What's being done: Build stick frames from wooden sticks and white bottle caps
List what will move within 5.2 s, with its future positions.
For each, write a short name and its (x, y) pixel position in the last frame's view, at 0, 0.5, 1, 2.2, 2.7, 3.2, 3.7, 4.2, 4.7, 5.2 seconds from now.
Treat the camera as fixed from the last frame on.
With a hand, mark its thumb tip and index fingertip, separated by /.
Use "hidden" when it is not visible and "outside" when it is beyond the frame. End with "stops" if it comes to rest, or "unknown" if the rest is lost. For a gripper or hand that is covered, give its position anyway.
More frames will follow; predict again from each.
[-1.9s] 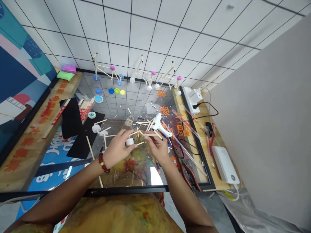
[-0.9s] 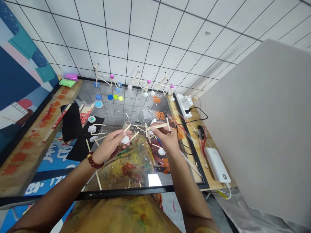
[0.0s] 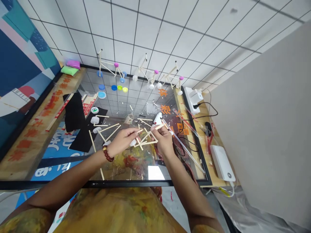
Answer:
U-shaped stick fork with white cap wheel: (136, 139) (137, 140) (137, 139) (137, 147) stops
left hand: (141, 134)/(143, 134) (145, 135)/(144, 129) (141, 143)/(144, 129) (139, 156)/(145, 142) (140, 151)/(142, 140) (140, 152)/(142, 140) (140, 152)/(143, 141) (140, 152)/(143, 142) (141, 153)/(144, 140) (142, 152)/(143, 139)
right hand: (151, 128)/(153, 130) (150, 129)/(152, 130) (151, 133)/(153, 135) (154, 144)/(151, 144) (149, 146)/(148, 147) (149, 145)/(147, 145) stops

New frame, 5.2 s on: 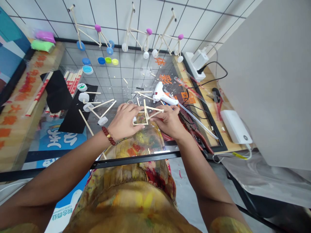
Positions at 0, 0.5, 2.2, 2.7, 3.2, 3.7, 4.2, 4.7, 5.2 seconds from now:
white hot glue gun: (162, 94) (162, 94) (179, 78) (195, 60) (167, 103) (167, 106) (166, 107) (166, 106) (167, 109)
left hand: (144, 126)/(144, 111) (143, 126)/(144, 111) (139, 124)/(140, 101) (136, 123)/(140, 102) (135, 121)/(139, 104) stops
right hand: (151, 118)/(147, 118) (150, 118)/(148, 116) (184, 80)/(183, 74) (196, 55)/(187, 70) (164, 104)/(172, 109) (165, 108)/(173, 112) (164, 109)/(171, 112) (164, 108)/(173, 110) (164, 112)/(173, 113)

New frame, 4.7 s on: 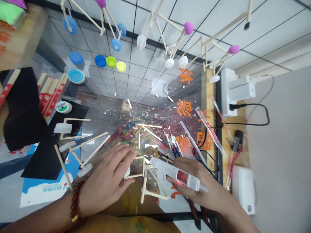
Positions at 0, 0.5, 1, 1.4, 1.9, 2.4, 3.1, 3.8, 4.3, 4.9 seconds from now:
white hot glue gun: (174, 174) (173, 176) (178, 172) (205, 172) (181, 223) (171, 203) (172, 204) (171, 203) (172, 209) (171, 207)
left hand: (129, 173)/(137, 152) (129, 173)/(136, 152) (129, 173)/(137, 151) (130, 174)/(138, 152) (133, 183)/(138, 158) (132, 180)/(138, 156) (132, 187)/(136, 179) (131, 186)/(137, 176) (131, 186)/(135, 168) (129, 182)/(133, 157)
right hand: (170, 177)/(180, 184) (168, 180)/(180, 186) (172, 178)/(180, 183) (195, 181)/(187, 173) (175, 229)/(175, 227) (164, 213)/(166, 212) (164, 214)/(166, 211) (163, 210)/(167, 214) (164, 213)/(172, 223) (164, 210)/(172, 221)

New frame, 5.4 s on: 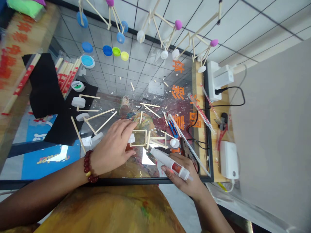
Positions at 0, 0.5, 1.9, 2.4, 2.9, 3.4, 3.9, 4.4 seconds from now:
white hot glue gun: (169, 163) (169, 163) (176, 169) (221, 152) (188, 118) (173, 102) (171, 110) (171, 110)
U-shaped stick fork with white cap wheel: (82, 103) (82, 103) (82, 103) (82, 103) (82, 103) (82, 103) (82, 104) (89, 126)
left hand: (134, 149)/(140, 124) (134, 148)/(140, 124) (135, 148)/(140, 119) (136, 148)/(141, 118) (127, 159)/(125, 120) (62, 128)/(47, 106) (82, 102)/(74, 100) (74, 133)/(77, 122)
right hand: (163, 166)/(171, 174) (163, 168)/(171, 174) (168, 176)/(166, 169) (206, 156)/(200, 143) unknown

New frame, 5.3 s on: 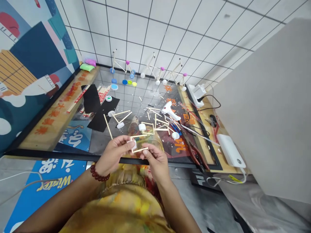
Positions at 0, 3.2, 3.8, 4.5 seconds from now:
U-shaped stick fork with white cap wheel: (136, 144) hidden (118, 129) (108, 133)
right hand: (143, 150)/(142, 145) (155, 114)/(156, 114) (172, 100)/(173, 101) (133, 147)/(130, 140)

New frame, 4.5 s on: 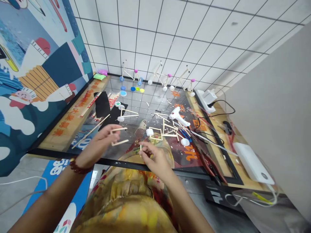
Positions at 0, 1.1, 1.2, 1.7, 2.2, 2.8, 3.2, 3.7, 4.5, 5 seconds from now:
U-shaped stick fork with white cap wheel: (117, 136) (142, 92) (145, 96) (143, 103) (140, 79) (112, 52) (142, 89) (143, 101) stops
short wooden stick: (141, 150) (161, 84) (162, 85) (158, 87) (158, 79) (158, 79) (158, 79) (158, 79) (157, 78) (155, 77)
left hand: (118, 131)/(120, 127) (148, 97)/(145, 89) (148, 100)/(148, 93) (145, 106)/(146, 100) (142, 76)/(143, 77) (111, 45)/(118, 51) (144, 91)/(144, 84) (145, 104)/(146, 97) stops
right hand: (141, 151)/(138, 144) (155, 100)/(152, 98) (157, 99)/(154, 97) (155, 108)/(151, 102) (153, 97)/(150, 96) (190, 63)/(185, 70) (170, 97)/(166, 96) (162, 98)/(159, 98) (153, 106)/(151, 101) (152, 106)/(149, 100)

